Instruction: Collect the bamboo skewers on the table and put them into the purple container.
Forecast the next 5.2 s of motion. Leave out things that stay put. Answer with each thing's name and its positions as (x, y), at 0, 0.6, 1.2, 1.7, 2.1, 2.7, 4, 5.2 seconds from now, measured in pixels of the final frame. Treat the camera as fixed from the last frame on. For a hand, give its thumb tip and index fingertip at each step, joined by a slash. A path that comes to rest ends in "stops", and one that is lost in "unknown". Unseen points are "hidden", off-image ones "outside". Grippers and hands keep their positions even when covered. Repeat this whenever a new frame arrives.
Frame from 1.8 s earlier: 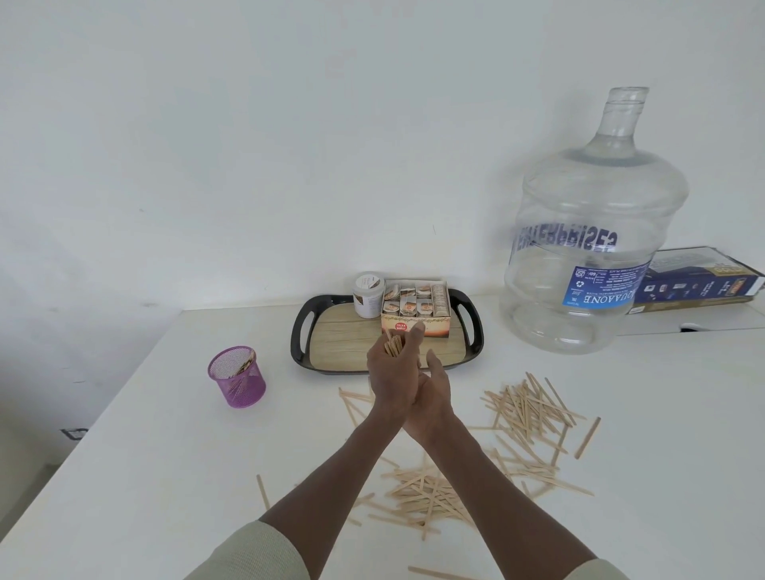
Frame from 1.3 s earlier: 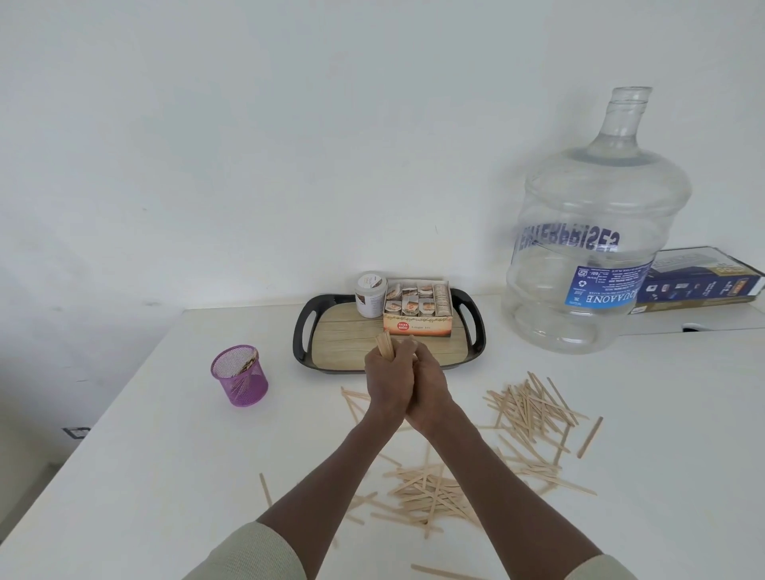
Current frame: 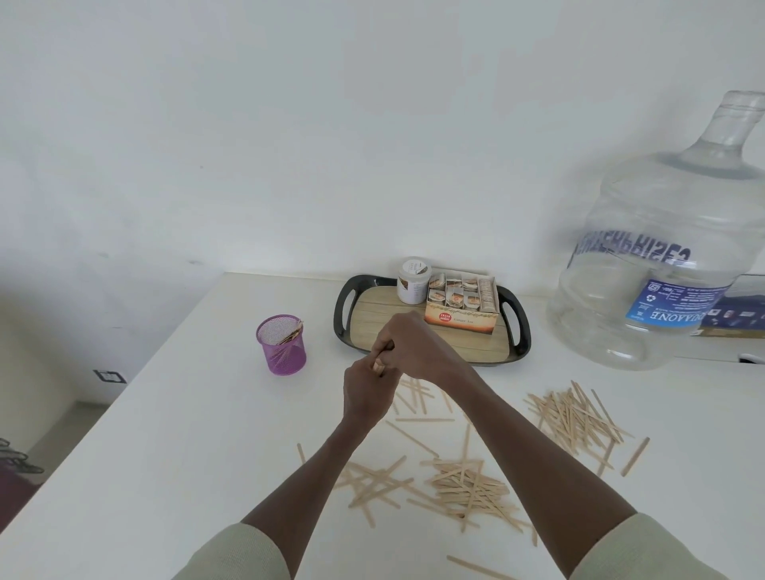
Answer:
bunch of bamboo skewers: (379, 365) (303, 318) (284, 334) (287, 334) (287, 334) hidden hidden hidden
bunch of bamboo skewers: (467, 489) (467, 489) (467, 489) (467, 489) (467, 489) (467, 489) (453, 450) (441, 383)
left hand: (392, 369)/(386, 384) (338, 374)/(333, 382) (332, 381)/(328, 390) (344, 376)/(338, 384) (401, 407)/(391, 400) (391, 513)/(393, 444) (373, 434)/(385, 434) (435, 357)/(460, 365)
right hand: (388, 356)/(373, 357) (322, 299)/(317, 296) (302, 324)/(294, 329) (317, 312)/(314, 314) (414, 345)/(410, 346) (474, 536)/(455, 433) (478, 449)/(482, 451) (449, 368)/(441, 371)

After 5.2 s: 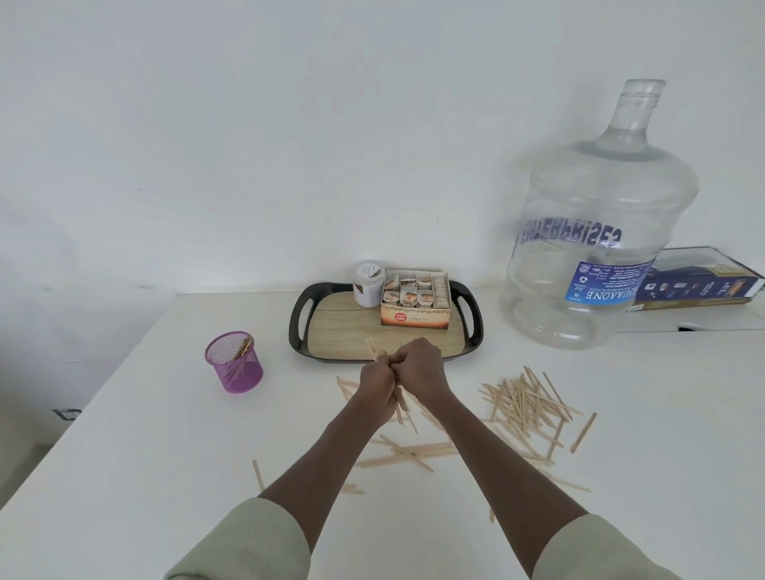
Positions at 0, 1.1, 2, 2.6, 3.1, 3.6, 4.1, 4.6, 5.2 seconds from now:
bunch of bamboo skewers: (392, 383) (400, 331) (379, 348) (349, 363) (311, 367) (266, 332) (231, 347) (237, 351) (237, 351)
left hand: (383, 358)/(408, 363) (426, 310)/(422, 339) (398, 350)/(404, 362) (353, 373)/(355, 382) (320, 371)/(310, 386) (287, 388)/(280, 389) (279, 404)/(272, 401) (280, 404)/(273, 400) (272, 434)/(263, 441)
right hand: (395, 368)/(387, 371) (422, 341)/(393, 334) (400, 318)/(388, 337) (348, 364)/(341, 365) (313, 359)/(309, 362) (278, 313)/(277, 315) (235, 333)/(233, 335) (253, 332)/(253, 345) (307, 405)/(312, 403)

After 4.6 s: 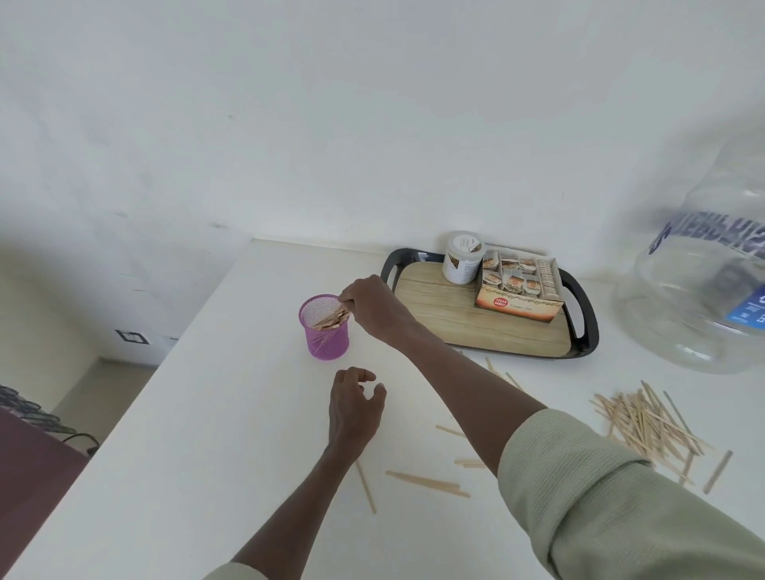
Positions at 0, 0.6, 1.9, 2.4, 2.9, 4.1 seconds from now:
bunch of bamboo skewers: (530, 414) (530, 414) (530, 414) (530, 414) (524, 424) (536, 394)
left hand: (380, 384)/(372, 378) (372, 416)/(363, 423) (471, 425)/(482, 437) (507, 410)/(511, 424) (530, 468)/(525, 452) (462, 405)/(470, 407)
right hand: (359, 302)/(359, 317) (415, 394)/(419, 391) (487, 435)/(508, 450) (557, 421)/(558, 421) (541, 430)/(556, 421) (565, 414)/(590, 416)

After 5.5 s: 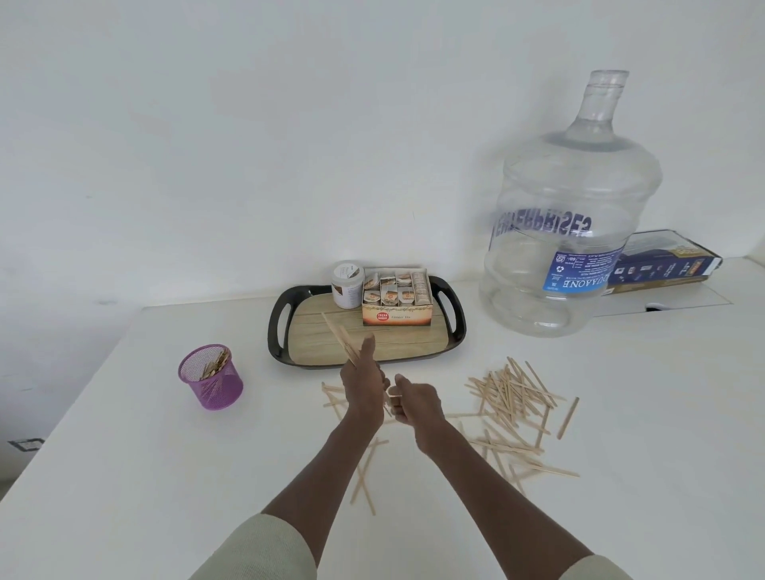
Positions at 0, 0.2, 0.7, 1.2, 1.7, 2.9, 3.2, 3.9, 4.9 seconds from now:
bunch of bamboo skewers: (351, 352) (363, 350) (375, 344) (375, 342) (369, 354) (304, 377) (262, 352) (208, 361) (214, 364)
left hand: (374, 340)/(375, 368) (390, 341)/(389, 368) (398, 327)/(398, 355) (402, 327)/(394, 358) (393, 353)/(389, 378) (314, 382)/(312, 392) (291, 382)/(274, 384) (287, 410)/(282, 413) (311, 405)/(321, 392)
right hand: (397, 380)/(388, 400) (404, 371)/(378, 379) (406, 360)/(377, 360) (405, 354)/(370, 352) (382, 340)/(369, 360) (302, 374)/(293, 376) (272, 331)/(264, 333) (211, 350)/(204, 346) (366, 373)/(379, 375)

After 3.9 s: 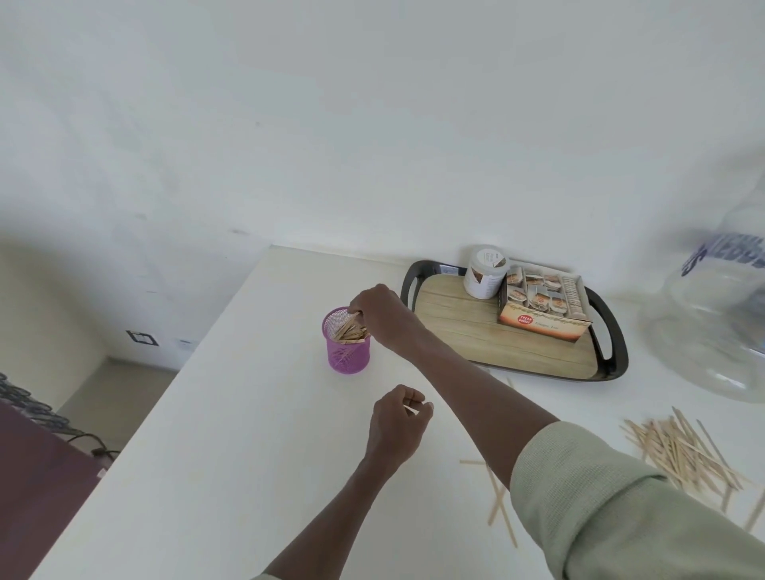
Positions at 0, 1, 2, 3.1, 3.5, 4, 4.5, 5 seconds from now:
bunch of bamboo skewers: (494, 411) (494, 411) (494, 406) (534, 425) (560, 414) (564, 423) (550, 409) (591, 386)
left hand: (430, 403)/(423, 402) (447, 400)/(455, 388) (513, 509)/(476, 435) (460, 495)/(479, 485) (473, 440)/(490, 440) (534, 387)/(561, 407) (523, 379)/(544, 391) (615, 380)/(612, 406)
right hand: (364, 318)/(354, 310) (513, 383)/(535, 392) (514, 410)/(512, 419) (541, 436)/(546, 435) (556, 422)/(548, 418) (551, 413)/(553, 422) (573, 400)/(565, 409) (594, 385)/(547, 377)

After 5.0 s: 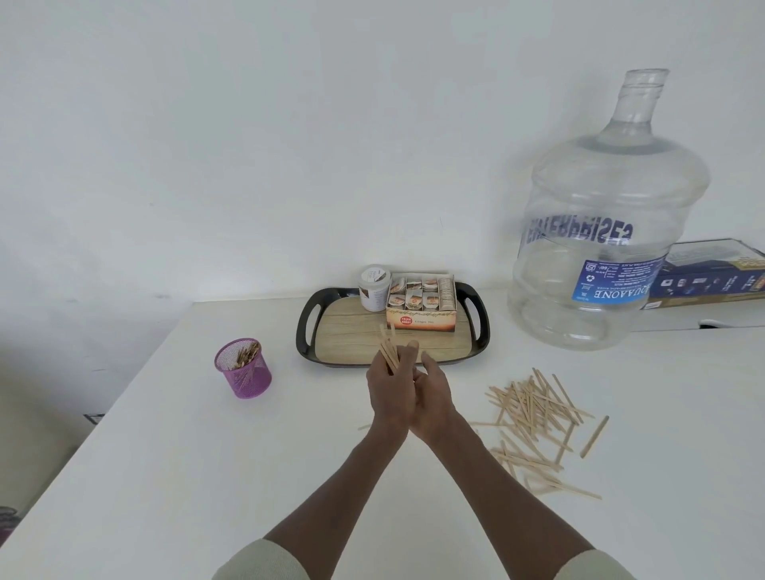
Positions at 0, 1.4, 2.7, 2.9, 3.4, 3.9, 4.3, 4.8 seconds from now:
bunch of bamboo skewers: (391, 354) (328, 372) (251, 342) (221, 332) (215, 355) (225, 352) hidden hidden
left hand: (413, 345)/(414, 367) (350, 372)/(339, 394) (295, 389)/(288, 391) (297, 392)/(293, 396) (294, 397)/(292, 401) (313, 390)/(318, 386) (371, 409)/(369, 394) (371, 418)/(374, 421)
right hand: (420, 356)/(384, 359) (325, 346)/(328, 341) (276, 321)/(266, 325) (243, 312)/(234, 315) (241, 346)/(230, 351) (277, 330)/(277, 336) (419, 379)/(418, 389) (459, 409)/(454, 410)

